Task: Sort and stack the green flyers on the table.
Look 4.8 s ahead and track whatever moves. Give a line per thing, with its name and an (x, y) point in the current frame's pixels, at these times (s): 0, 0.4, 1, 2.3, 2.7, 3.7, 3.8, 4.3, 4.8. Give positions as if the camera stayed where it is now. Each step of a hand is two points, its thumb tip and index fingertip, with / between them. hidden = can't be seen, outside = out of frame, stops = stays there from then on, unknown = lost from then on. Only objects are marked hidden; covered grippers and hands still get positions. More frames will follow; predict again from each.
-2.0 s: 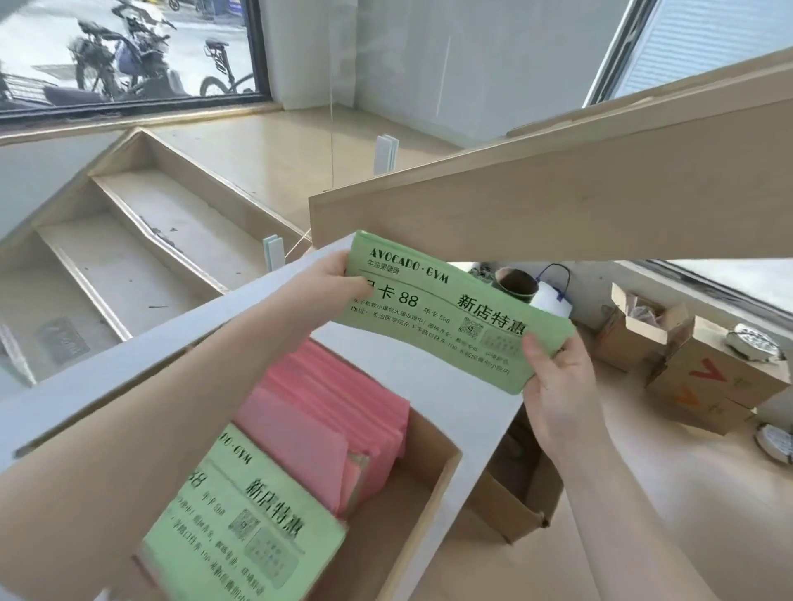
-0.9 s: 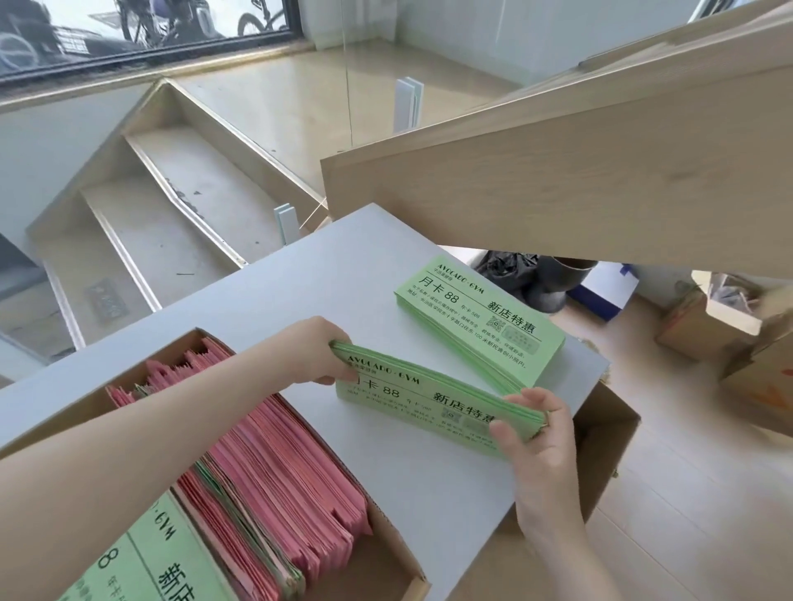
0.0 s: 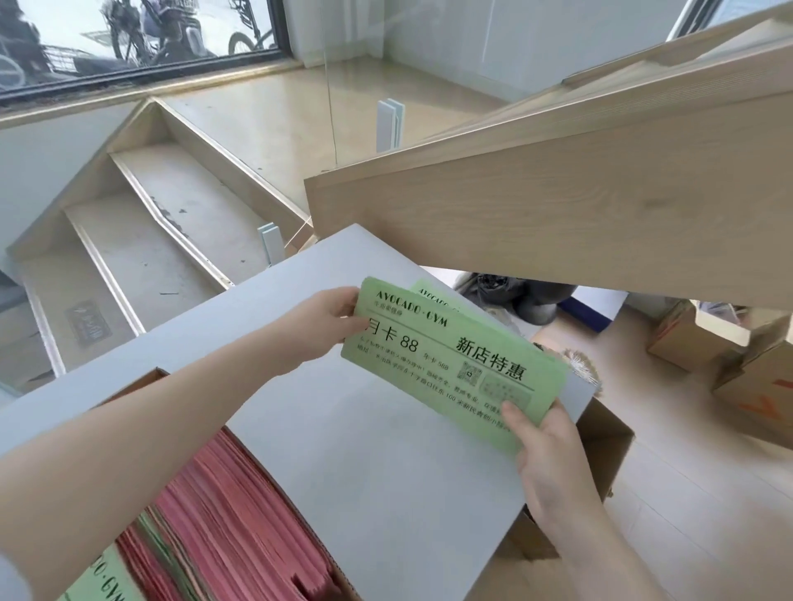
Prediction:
stack of green flyers: (452, 361) (468, 324) (470, 343) (467, 336) stops
stack of green flyers: (99, 580) (99, 580) (99, 580) (99, 580) outside outside outside (346, 476) (431, 418)
left hand: (362, 319)/(382, 308) (404, 277)/(414, 271) (404, 290)/(406, 277) (130, 505)/(132, 474) outside/(16, 542) outside outside (191, 424)/(217, 401) (345, 383)/(365, 362)
right hand: (497, 404)/(494, 376) (521, 356)/(515, 343) (513, 385)/(548, 356) outside outside outside outside (446, 561)/(437, 495) (492, 445)/(501, 429)

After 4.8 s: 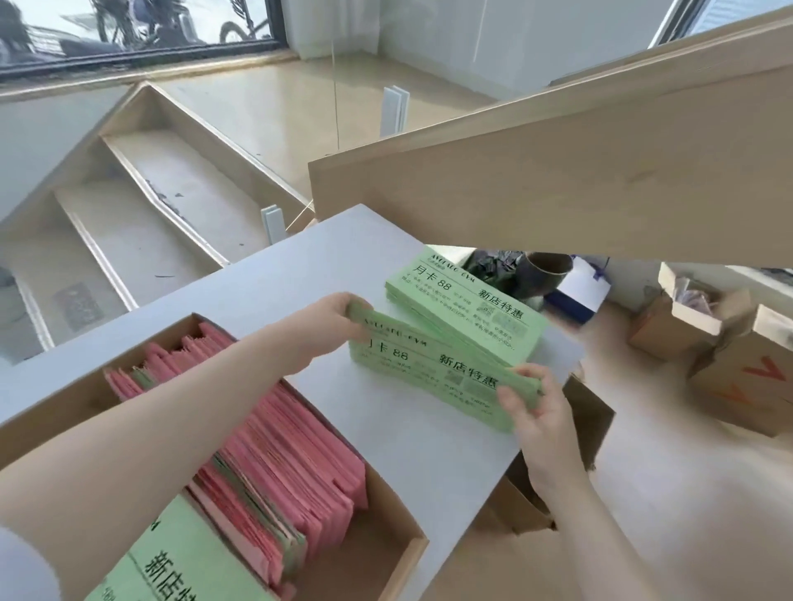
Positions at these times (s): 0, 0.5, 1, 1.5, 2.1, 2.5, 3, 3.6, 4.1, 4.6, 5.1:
stack of green flyers: (440, 368) (440, 359) (456, 351) (471, 293) (470, 308) stops
green-topped bundle of pink flyers: hidden hidden hidden hidden hidden (150, 561) outside (135, 599) outside outside outside
left hand: (363, 335)/(381, 317) (364, 341)/(395, 324) (374, 316)/(399, 313) (412, 248)/(423, 244) (407, 264)/(415, 270) (304, 267)/(292, 208) (84, 483)/(52, 479) (90, 505)/(61, 487) (113, 514)/(163, 434) (68, 561)/(119, 517) outside
right hand: (496, 386)/(505, 369) (472, 392)/(478, 376) (495, 390)/(494, 365) (528, 325)/(517, 312) (519, 333)/(517, 347) (468, 363)/(458, 360) outside outside/(246, 589) outside outside outside

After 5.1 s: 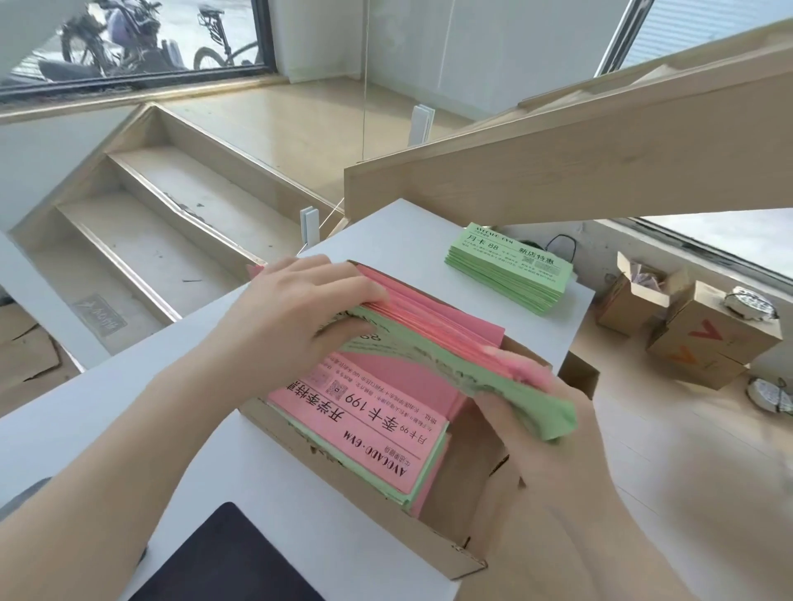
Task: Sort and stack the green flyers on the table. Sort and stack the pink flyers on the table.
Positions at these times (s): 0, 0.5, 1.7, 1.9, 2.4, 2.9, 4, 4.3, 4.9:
green-topped bundle of pink flyers: (434, 351) (574, 278) (511, 291) (509, 296) (517, 286) (485, 313) (492, 306) stops
left hand: (377, 317)/(386, 299) (472, 245)/(473, 214) (452, 288)/(464, 270) (449, 289)/(463, 271) (448, 277)/(461, 268) (436, 285)/(433, 288) (438, 313)/(423, 284) (452, 249)/(443, 220) (316, 377)/(292, 361)
right hand: (465, 392)/(465, 347) (614, 299)/(646, 274) (540, 308)/(542, 289) (537, 310)/(540, 290) (542, 302)/(547, 280) (518, 323)/(515, 317) (509, 335)/(524, 307) (541, 301)/(546, 289) (410, 425)/(417, 410)

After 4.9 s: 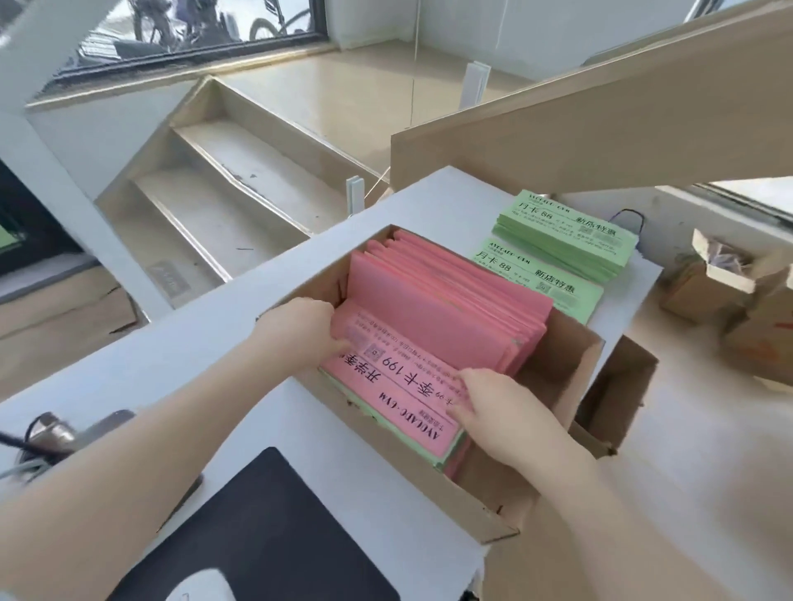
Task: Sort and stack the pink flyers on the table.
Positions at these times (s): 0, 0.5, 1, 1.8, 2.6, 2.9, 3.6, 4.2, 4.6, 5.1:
pink-topped bundle of green flyers: (396, 382) (403, 384) (403, 386) (584, 281) (577, 262) (543, 293) (542, 296) (584, 178) (505, 191) (485, 195)
left hand: (352, 341)/(330, 324) (358, 351)/(326, 346) (366, 332)/(372, 325) (525, 174)/(509, 152) (530, 230)/(546, 224) (479, 274)/(481, 268) (478, 267)/(470, 273) (582, 174)/(563, 161) (489, 195)/(479, 175) (469, 198)/(459, 178)
right hand: (443, 394)/(451, 381) (473, 396)/(475, 397) (479, 399)/(477, 375) (603, 253)/(607, 232) (623, 277)/(621, 252) (573, 327)/(581, 297) (570, 327)/(576, 305) (602, 225)/(600, 203) (573, 248)/(567, 247) (542, 313)/(545, 275)

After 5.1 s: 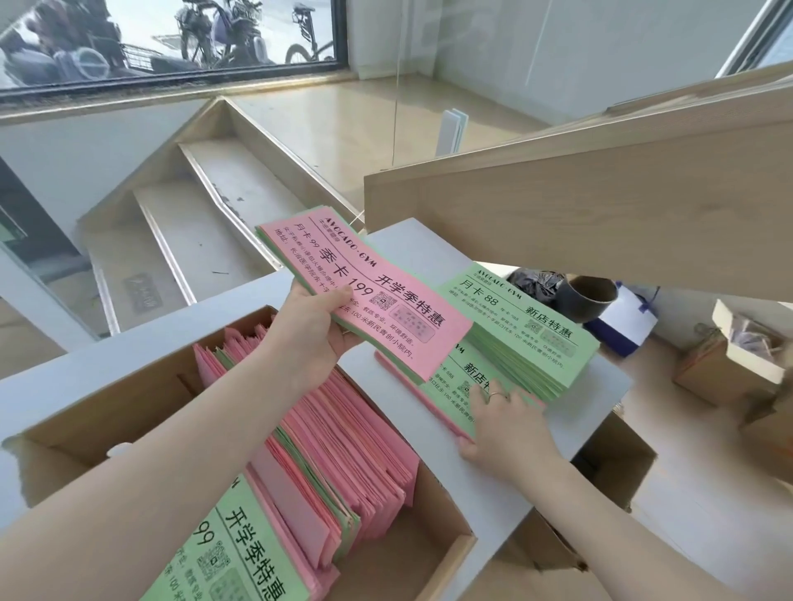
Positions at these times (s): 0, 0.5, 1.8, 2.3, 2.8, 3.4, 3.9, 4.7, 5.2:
green-topped bundle of pink flyers: (461, 384) (460, 389) (462, 380) (478, 435) (540, 473) (558, 475) (558, 455) (545, 429) (565, 381)
pink-topped bundle of green flyers: (365, 292) (358, 295) (365, 324) stops
left hand: (354, 289)/(351, 261) (344, 292)/(341, 263) (359, 300)/(359, 264) (432, 406)/(413, 383) (582, 495)/(551, 471) (561, 464)/(539, 464) (556, 442)/(534, 448) (562, 437)/(523, 437) (493, 379)/(496, 359)
right hand: (458, 430)/(476, 376) (467, 430)/(479, 380) (444, 382)/(466, 355) (550, 466)/(585, 461) (525, 475)/(541, 423) (525, 468)/(549, 432) (527, 454)/(548, 422) (539, 443)/(538, 418) (528, 411)/(526, 356)

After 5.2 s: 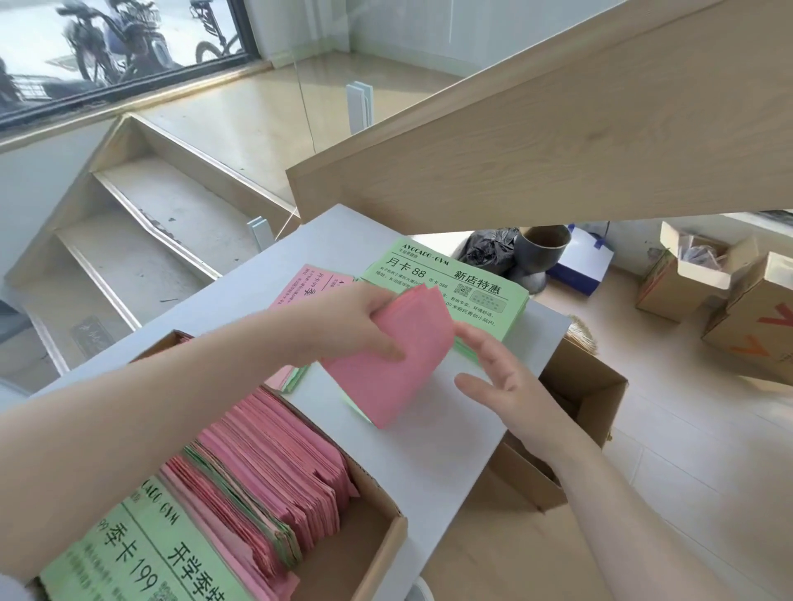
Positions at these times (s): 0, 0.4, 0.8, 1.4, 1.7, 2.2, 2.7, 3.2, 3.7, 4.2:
green-topped bundle of pink flyers: (390, 356) (411, 344) (407, 374) (411, 356) (399, 361) (380, 364) (374, 361) (370, 360) (372, 350) (406, 320)
left hand: (405, 355)/(409, 333) (378, 295)/(390, 271) (376, 291)/(385, 293) (365, 293)/(390, 276) (399, 306)/(375, 254) (385, 312)/(387, 274) (364, 314)/(381, 291) (360, 309)/(380, 289) (342, 298)/(360, 245) (348, 292)/(319, 249)
right hand: (448, 378)/(441, 323) (421, 318)/(418, 272) (398, 327)/(403, 290) (411, 325)/(383, 284) (400, 322)/(390, 275) (370, 321)/(378, 273) (363, 330)/(385, 278) (372, 327)/(380, 284) (403, 319)/(397, 327) (466, 293)/(456, 291)

